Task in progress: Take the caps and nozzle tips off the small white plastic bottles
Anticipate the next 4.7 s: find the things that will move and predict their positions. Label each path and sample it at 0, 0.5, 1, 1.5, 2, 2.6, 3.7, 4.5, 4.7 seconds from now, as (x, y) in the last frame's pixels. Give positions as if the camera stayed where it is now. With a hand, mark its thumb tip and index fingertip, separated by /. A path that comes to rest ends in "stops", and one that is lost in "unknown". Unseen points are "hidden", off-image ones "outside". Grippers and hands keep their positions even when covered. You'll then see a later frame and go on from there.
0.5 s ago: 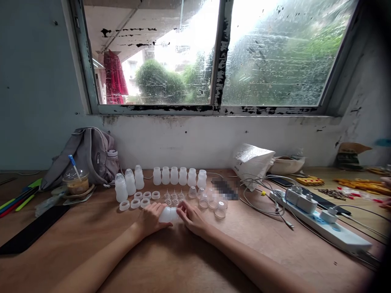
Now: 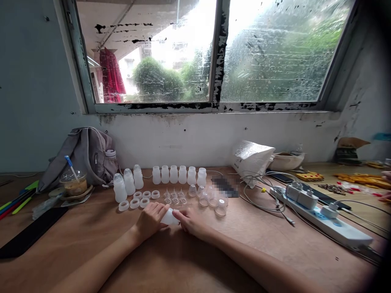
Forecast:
white plastic baby bottle: (168, 217) (170, 212) (165, 210) (162, 208) (164, 201) (167, 209) (173, 200) (173, 203) (166, 194)
white collar with clear nipple: (176, 217) (179, 214) (169, 192) (167, 190) (172, 192) (177, 203) (177, 189) (172, 189) (165, 180)
clear dome cap: (203, 201) (203, 201) (203, 201) (201, 201) (193, 187) (183, 197) (179, 185) (173, 186) (165, 177)
left hand: (172, 223)/(170, 207) (166, 211)/(171, 204) (171, 205)/(169, 201) (164, 200)/(168, 200) (168, 205)/(166, 194) (172, 215)/(170, 199) (173, 207)/(172, 194) (174, 195)/(172, 182) (168, 185)/(166, 176)
right hand: (174, 211)/(181, 225) (179, 202)/(181, 225) (205, 189)/(206, 190) (203, 197)/(198, 193) (200, 189)/(196, 185) (189, 200)/(187, 195) (181, 191)/(176, 184) (178, 188)/(173, 181) (183, 195)/(180, 193)

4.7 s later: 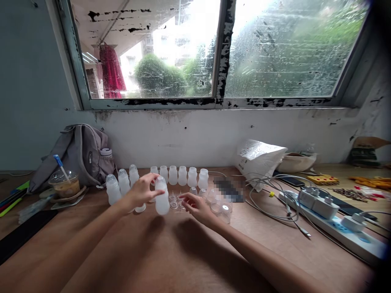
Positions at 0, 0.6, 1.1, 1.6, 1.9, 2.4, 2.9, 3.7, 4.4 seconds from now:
white plastic baby bottle: (162, 201) (145, 176) stops
white collar with clear nipple: (161, 185) (144, 166) hidden hidden hidden (142, 168) stops
clear dome cap: (160, 181) (144, 163) hidden hidden hidden (142, 166) stops
white plastic screw ring: (140, 208) (140, 208) (140, 208) (140, 208) (140, 208) (141, 208) (155, 208) (166, 230) (167, 219)
clear silicone nipple: hidden (182, 204) (182, 204) (182, 204) (182, 204) (180, 206) (165, 229) (165, 228) (167, 218)
left hand: (164, 190)/(162, 179) (148, 168)/(145, 161) (146, 170)/(145, 163) (145, 171)/(145, 162) (147, 170)/(147, 159) (148, 208)/(145, 205) (154, 213)/(156, 209) (167, 239)/(171, 223) (167, 210)/(168, 214)
right hand: (182, 201)/(178, 199) (184, 217)/(178, 215) (185, 218)/(178, 215) (184, 217)/(178, 215) (185, 217)/(178, 216) (183, 213)/(178, 206) (175, 246)/(164, 232) (179, 222)/(180, 229) (177, 219)/(172, 208)

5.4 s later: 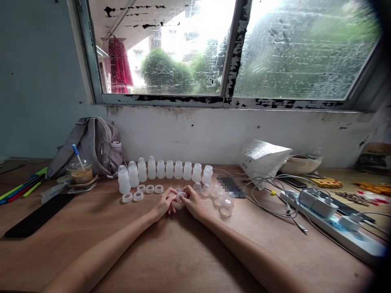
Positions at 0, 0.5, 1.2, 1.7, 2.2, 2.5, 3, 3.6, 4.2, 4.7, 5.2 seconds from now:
white plastic baby bottle: (161, 169) (161, 169) (160, 170) (161, 200) (164, 196) (164, 198) (163, 199) (164, 201) (165, 203) stops
white plastic screw ring: (180, 197) (182, 196) (186, 193) (181, 188) (179, 188) (173, 193) (171, 195) (171, 198) (173, 203) stops
clear silicone nipple: (180, 198) (181, 197) (186, 193) (181, 189) (181, 188) (178, 192) (176, 194) (176, 196) hidden hidden hidden
left hand: (176, 195)/(177, 195) (179, 198)/(180, 197) (165, 167)/(164, 165) (164, 194)/(167, 192) (167, 202)/(164, 191) (165, 204)/(166, 190) (164, 205)/(166, 191) (164, 206)/(167, 192) (161, 207)/(168, 196) (163, 207)/(171, 200) (163, 208)/(168, 197)
right hand: (182, 196)/(183, 195) (183, 197)/(184, 195) (187, 193)/(183, 189) (187, 189)/(183, 182) (184, 191)/(182, 185) (180, 196)/(177, 190) (180, 196)/(179, 195) (180, 194)/(183, 204) (172, 208)/(170, 197) (175, 200)/(179, 212) (171, 211)/(172, 201)

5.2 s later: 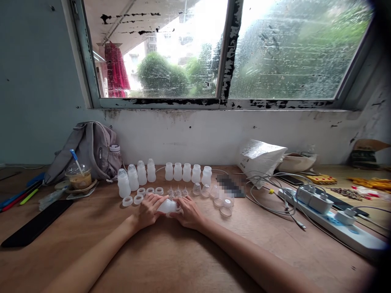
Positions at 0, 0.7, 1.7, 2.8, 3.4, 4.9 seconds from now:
white plastic baby bottle: (166, 207) (167, 207) (161, 201) (160, 208) (161, 210) (169, 223)
white plastic screw ring: (175, 207) (177, 204) (169, 197) (170, 201) (172, 206) (182, 223)
clear silicone nipple: hidden (182, 203) (174, 194) (175, 198) (176, 204) (187, 223)
clear dome cap: (197, 190) (197, 190) (190, 188) (178, 196) (179, 203) (189, 223)
left hand: (164, 210)/(169, 199) (168, 213)/(170, 197) (163, 205)/(163, 194) (164, 203)/(167, 198) (166, 208)/(168, 202) (174, 229)/(177, 215)
right hand: (172, 214)/(173, 203) (185, 191)/(182, 197) (196, 189)/(190, 183) (186, 199)/(181, 194) (184, 203)/(181, 201) (182, 199)/(181, 215)

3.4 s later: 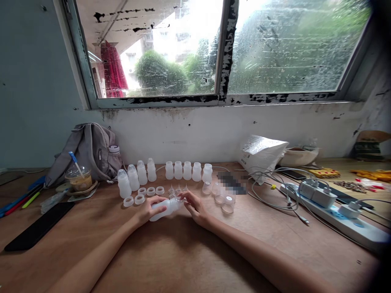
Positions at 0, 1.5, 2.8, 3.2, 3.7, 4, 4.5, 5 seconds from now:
white plastic baby bottle: (161, 210) (170, 222) (164, 206) (165, 203) (166, 204) (164, 191) (161, 170) (161, 171)
white plastic screw ring: (172, 205) (183, 222) (171, 191) (168, 190) (165, 190) (162, 177) (160, 162) (160, 163)
clear silicone nipple: (177, 203) (188, 222) (173, 186) (169, 185) (165, 185) hidden hidden hidden
clear dome cap: (179, 202) (190, 222) (173, 186) (169, 185) (165, 185) (162, 172) (159, 159) (160, 160)
left hand: (166, 207)/(169, 201) (175, 228)/(177, 214) (166, 202)/(165, 189) (169, 206)/(166, 192) (164, 188)/(163, 176) (164, 172)/(164, 169) (162, 159)/(162, 156) (162, 161)/(162, 158)
right hand: (185, 202)/(181, 200) (182, 198)/(182, 214) (181, 199)/(175, 192) (176, 210)/(174, 191) (180, 206)/(180, 197) (180, 206)/(180, 199) stops

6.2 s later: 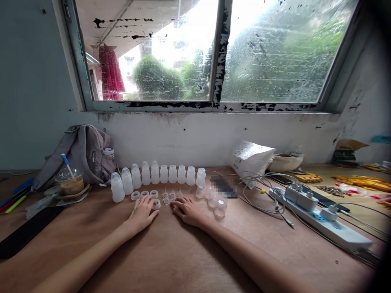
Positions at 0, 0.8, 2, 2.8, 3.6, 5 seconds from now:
white plastic screw ring: (156, 204) (164, 216) (166, 213) (173, 210) (173, 214) (180, 197)
clear silicone nipple: (173, 204) (166, 215) (166, 213) (172, 210) (172, 214) (179, 198)
white plastic baby bottle: (164, 173) (164, 173) (164, 173) (164, 173) (164, 173) (165, 190)
left hand: (159, 210)/(158, 205) (168, 220)/(168, 211) (165, 206)/(164, 211) (168, 209)/(170, 209) (170, 223)/(172, 213) (167, 185)/(169, 184)
right hand: (176, 209)/(171, 204) (179, 216)/(169, 222) (176, 220)/(167, 208) (176, 210)/(176, 208) (176, 211)/(178, 210) (184, 196)/(179, 192)

